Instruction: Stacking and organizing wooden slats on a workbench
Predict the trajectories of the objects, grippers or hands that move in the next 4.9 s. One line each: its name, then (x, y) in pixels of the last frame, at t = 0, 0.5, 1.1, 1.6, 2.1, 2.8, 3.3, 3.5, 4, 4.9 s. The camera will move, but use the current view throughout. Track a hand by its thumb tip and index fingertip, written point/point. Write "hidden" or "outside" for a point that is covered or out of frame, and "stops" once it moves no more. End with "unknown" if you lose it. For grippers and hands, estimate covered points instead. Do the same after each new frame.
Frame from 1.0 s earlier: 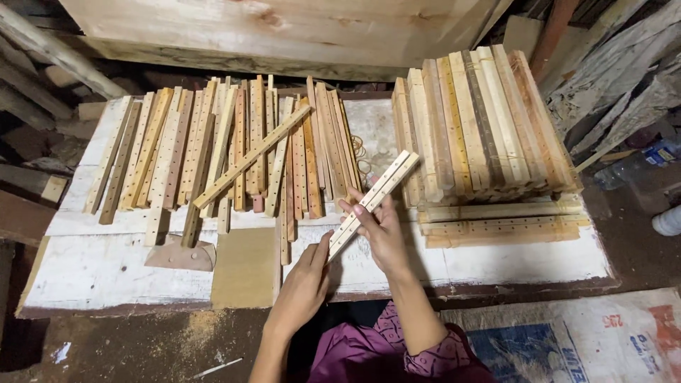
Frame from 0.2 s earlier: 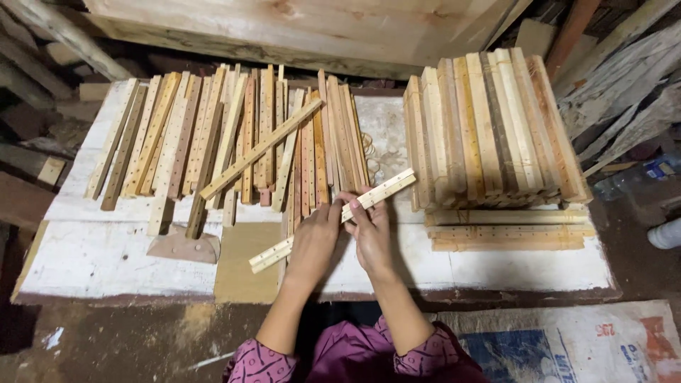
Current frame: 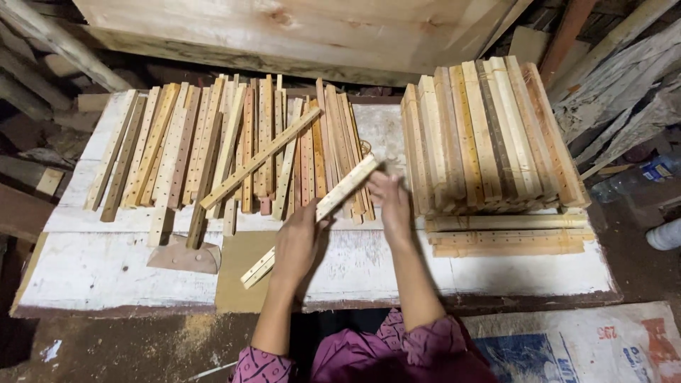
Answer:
bundle of pale drilled wooden slats: (310, 221) (278, 224) (266, 231) (283, 229) (283, 231) (303, 237) (312, 249) (313, 245) (327, 270) (279, 203)
tan wooden slat: (350, 147) (346, 143) (345, 145) (328, 140) stops
thin rubber band: hidden hidden hidden hidden hidden (382, 176) (371, 207) (356, 223) (379, 254) (339, 249)
left hand: (328, 221)/(321, 201) (295, 220)/(279, 204) (281, 214)/(268, 210) (300, 215)/(287, 211) (301, 216)/(288, 212) (324, 230)/(312, 220) (340, 240)/(329, 223) (337, 235)/(324, 221) (345, 272)/(343, 252) (301, 204)/(251, 196)
right hand: (392, 172)/(373, 169) (329, 178)/(356, 150) (330, 181)/(351, 150) (324, 186)/(334, 169) (370, 151)/(363, 147) (399, 173)/(394, 157) (370, 232)/(376, 234) (421, 249)/(398, 267) (383, 206)/(359, 209) (352, 253)/(354, 239)

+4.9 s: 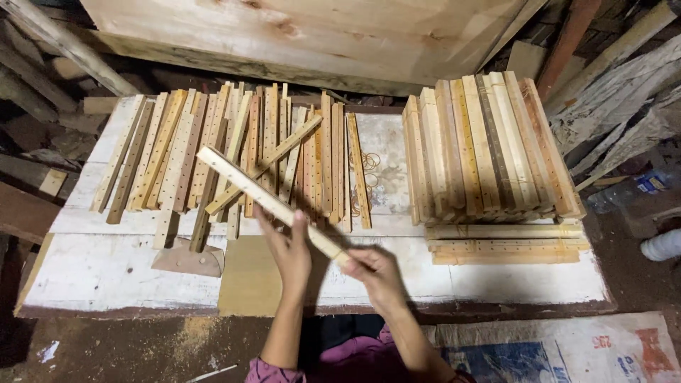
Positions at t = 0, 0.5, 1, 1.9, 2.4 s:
bundle of pale drilled wooden slats: (279, 210) (302, 217) (296, 222) (311, 244) (307, 258)
thin rubber band: (337, 256) (292, 258) (245, 260) (249, 273) (250, 297)
thin rubber band: hidden (375, 168) (365, 180) (376, 217) (355, 224)
left hand: (301, 211)/(252, 203) (316, 211)/(308, 199) (322, 213)/(312, 201) (337, 240)/(333, 223) (326, 255)/(322, 245)
right hand: (349, 260)/(351, 246) (371, 176)/(376, 175) (371, 177)/(372, 168) (417, 210)/(397, 193) (382, 218)/(377, 187)

